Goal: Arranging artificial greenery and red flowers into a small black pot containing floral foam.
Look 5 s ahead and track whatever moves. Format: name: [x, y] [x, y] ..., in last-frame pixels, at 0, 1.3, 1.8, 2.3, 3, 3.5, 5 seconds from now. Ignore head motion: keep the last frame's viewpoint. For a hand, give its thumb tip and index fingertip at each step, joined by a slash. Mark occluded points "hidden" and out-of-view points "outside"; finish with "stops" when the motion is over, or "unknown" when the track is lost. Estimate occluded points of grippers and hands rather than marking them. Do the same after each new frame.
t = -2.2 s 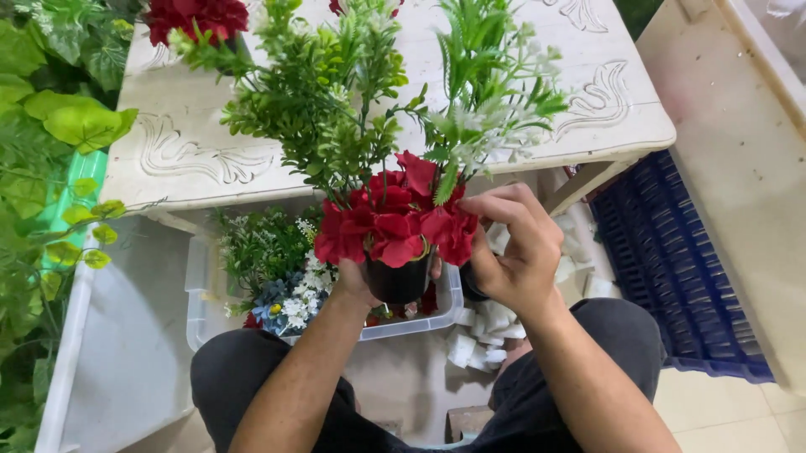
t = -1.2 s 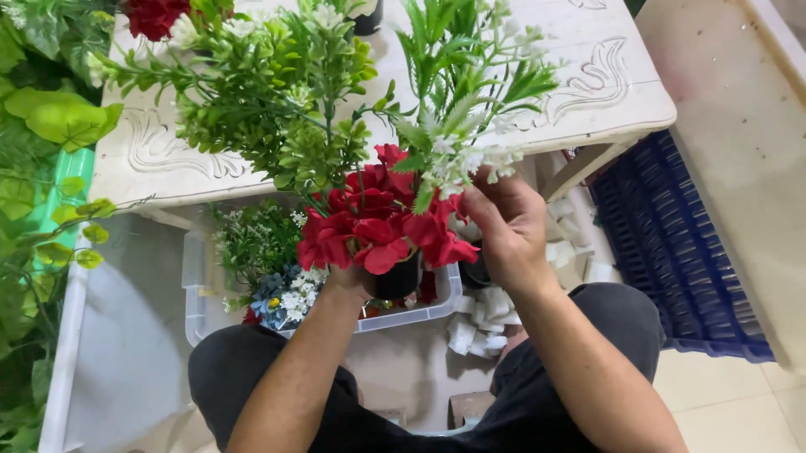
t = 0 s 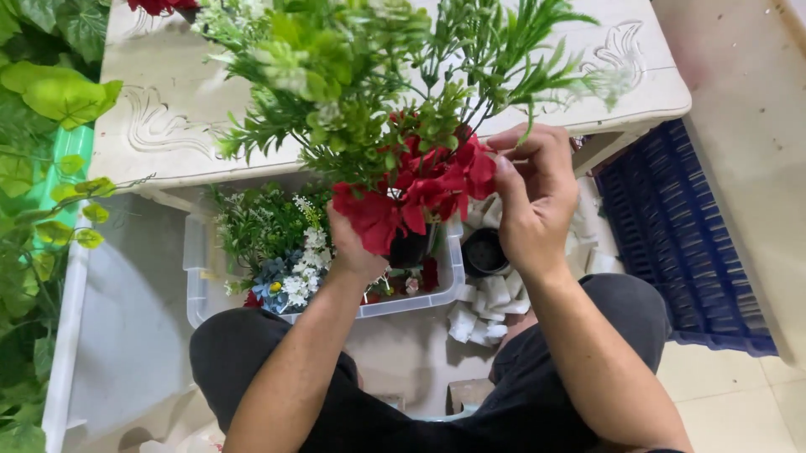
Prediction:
small black pot with foam, greenery and red flowers: [403, 226] [392, 193] [392, 191] [394, 190] [398, 199] [393, 202] [283, 178]
left hand: [333, 189]/[373, 192] [414, 208]/[371, 152] [429, 214]/[384, 154] [435, 215]/[394, 157] [428, 223]/[383, 160] [425, 221]/[418, 188] [315, 196]/[234, 159]
right hand: [497, 156]/[490, 147] [450, 165]/[445, 151] [426, 189]/[433, 146] [436, 180]/[463, 153] [393, 221]/[398, 179] [388, 218]/[392, 205] [384, 255]/[392, 258]

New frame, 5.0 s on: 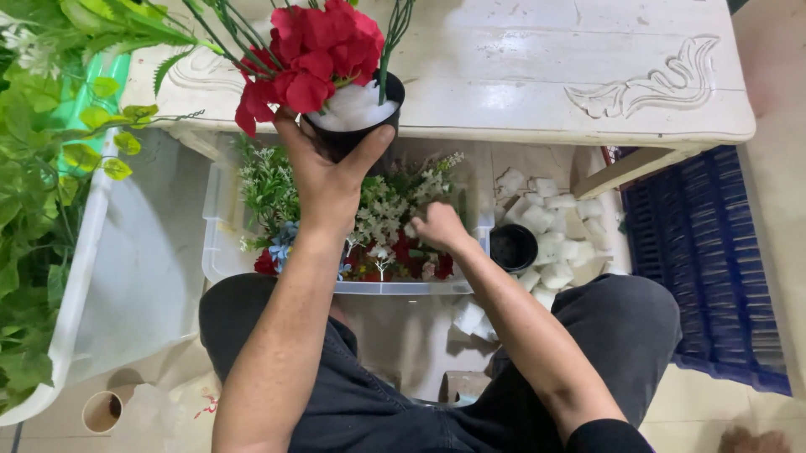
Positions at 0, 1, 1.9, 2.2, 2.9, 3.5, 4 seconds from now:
small black pot with foam, greenery and red flowers: [354, 113] [387, 124] [394, 126] [410, 124] [427, 140] [426, 157] [445, 155]
red artificial hydrangea flower head: [405, 254] [405, 254] [376, 252] [404, 208] [535, 126] [492, 149] [544, 121]
left hand: [383, 137]/[308, 85] [415, 157]/[356, 96] [424, 158]/[365, 90] [436, 161]/[389, 94] [464, 181]/[417, 111] [460, 190]/[425, 126] [476, 185]/[437, 115]
right hand: [419, 222]/[425, 227] [413, 227]/[413, 219] [387, 254]/[385, 252] [419, 219]/[394, 179] [533, 162]/[516, 165] [489, 187]/[501, 168] [520, 166]/[533, 167]

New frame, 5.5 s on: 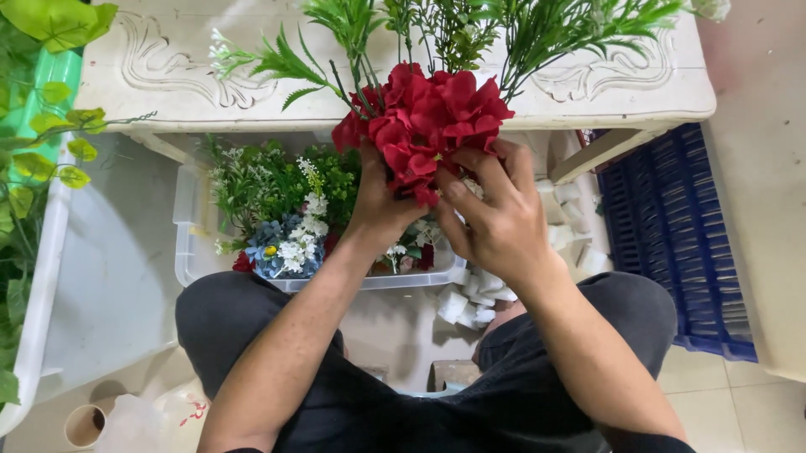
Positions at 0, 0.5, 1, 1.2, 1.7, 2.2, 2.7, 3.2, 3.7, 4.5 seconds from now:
small black pot with foam, greenery and red flowers: [405, 166] [404, 166] [409, 167] [410, 166] [414, 168] [421, 172] [429, 176] [431, 175] [425, 176] [424, 177]
left hand: [443, 198]/[405, 132] [440, 193]/[394, 117] [440, 189]/[402, 128] [450, 178]/[409, 124] [451, 182]/[410, 139] [460, 190]/[413, 138] [464, 199]/[417, 137] [464, 199]/[418, 144] stops
right hand: [434, 186]/[435, 176] [433, 187]/[427, 170] [434, 179]/[429, 169] [433, 173]/[435, 169] [437, 169]/[436, 165] [457, 162]/[445, 146] [471, 148]/[457, 142] [486, 155]/[459, 142] [467, 167]/[476, 130] [461, 167]/[466, 166]

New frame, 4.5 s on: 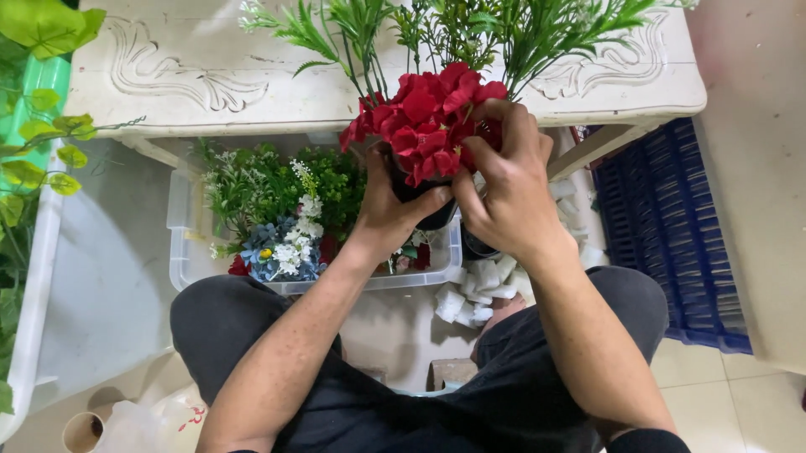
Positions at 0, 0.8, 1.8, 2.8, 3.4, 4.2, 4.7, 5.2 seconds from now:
small black pot with foam, greenery and red flowers: [421, 174] [417, 176] [416, 177] [419, 175] [415, 174] [404, 170] stops
red artificial hydrangea flower head: [441, 128] [430, 131] [431, 132] [435, 128] [429, 133] [423, 134] [417, 139] [430, 146]
left hand: [461, 193]/[417, 141] [453, 193]/[410, 144] [455, 186]/[409, 128] [442, 191]/[403, 138] [438, 193]/[395, 122] [442, 188]/[390, 122] [437, 199]/[380, 120] [438, 198]/[385, 117]
right hand: [458, 163]/[462, 163] [438, 166]/[447, 157] [440, 166]/[443, 178] [441, 167]/[449, 176] [436, 171]/[450, 182] [423, 176]/[433, 185] [460, 178]/[453, 147] [464, 179]/[451, 179]

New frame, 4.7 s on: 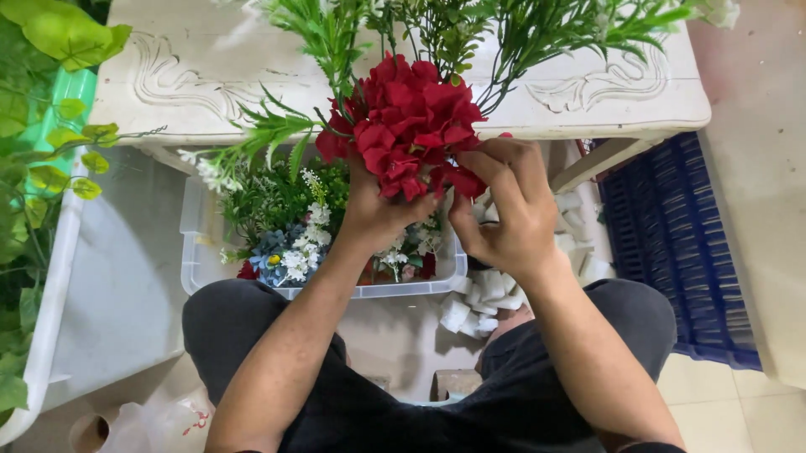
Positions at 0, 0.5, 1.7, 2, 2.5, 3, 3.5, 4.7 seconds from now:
small black pot with foam, greenery and red flowers: [401, 169] [405, 170] [421, 170] [425, 166] [420, 173] [420, 181] stops
red artificial hydrangea flower head: [422, 143] [435, 150] [502, 153] [522, 158] [455, 157] [451, 146] [449, 157] [456, 164]
left hand: [441, 202]/[386, 123] [442, 201]/[391, 121] [443, 204]/[425, 144] [447, 201]/[432, 138] [446, 202]/[408, 134] [450, 205]/[417, 141] [452, 213]/[417, 154] [458, 214]/[418, 140]
right hand: [464, 182]/[458, 152] [468, 184]/[456, 184] [471, 181]/[523, 99] [480, 197]/[511, 177] [454, 186]/[493, 147] [458, 198]/[453, 173] [437, 193]/[484, 175] [462, 198]/[485, 199]

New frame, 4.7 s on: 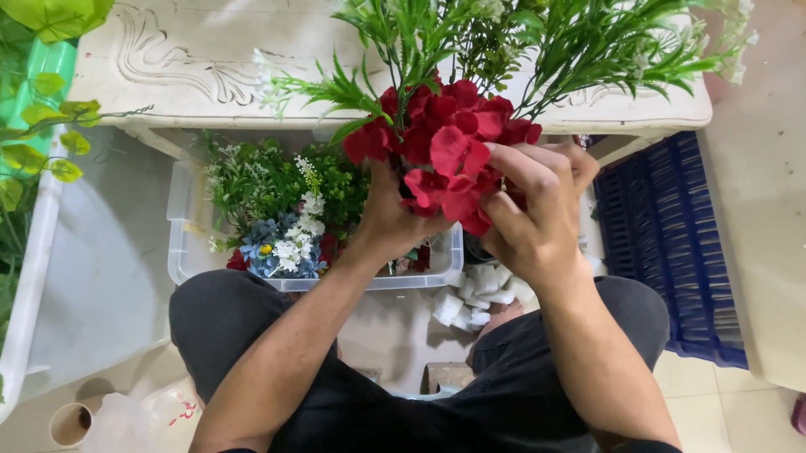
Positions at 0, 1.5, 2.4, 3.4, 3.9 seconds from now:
small black pot with foam, greenery and red flowers: [426, 179] [421, 177] [420, 173] [416, 168] [409, 168]
red artificial hydrangea flower head: [463, 161] [437, 142] [437, 138] [440, 141] [434, 138]
left hand: [462, 212]/[423, 134] [453, 192]/[403, 135] [463, 195]/[410, 138] [454, 186]/[414, 137] [445, 192]/[397, 128]
right hand: [468, 196]/[492, 198] [444, 186]/[456, 145] [437, 176]/[457, 186] [434, 184]/[458, 177] [430, 186]/[454, 176]

